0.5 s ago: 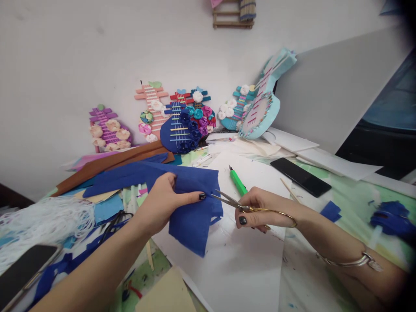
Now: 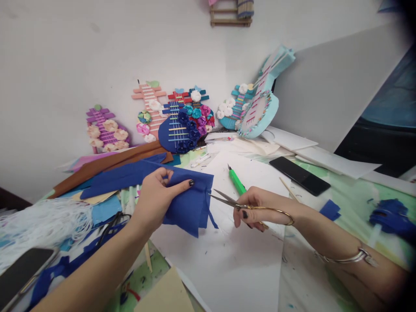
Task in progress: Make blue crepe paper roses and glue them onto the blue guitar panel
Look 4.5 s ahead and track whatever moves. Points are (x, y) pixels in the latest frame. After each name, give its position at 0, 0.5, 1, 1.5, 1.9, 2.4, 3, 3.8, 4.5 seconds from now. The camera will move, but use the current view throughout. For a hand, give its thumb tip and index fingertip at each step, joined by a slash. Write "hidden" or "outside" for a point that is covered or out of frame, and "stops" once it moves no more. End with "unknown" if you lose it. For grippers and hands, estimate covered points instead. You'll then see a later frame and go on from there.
blue crepe paper piece: (188, 199) (187, 199) (195, 205) (205, 211) (203, 213) (202, 220) (196, 218) (201, 219) (201, 220)
left hand: (197, 180)/(180, 178) (192, 177)/(170, 177) (194, 181)/(191, 163) (202, 200)/(207, 174) (205, 202)/(206, 189) (207, 209)/(210, 201) (209, 201)/(205, 186) (214, 203)/(211, 188) (213, 205)/(212, 189)
right hand: (240, 217)/(239, 228) (236, 216)/(237, 227) (237, 218)/(234, 227) (240, 212)/(236, 219) (240, 216)/(237, 222) (238, 216)/(236, 222) (236, 224)/(235, 224) (230, 227)/(231, 223) (230, 226)/(231, 223)

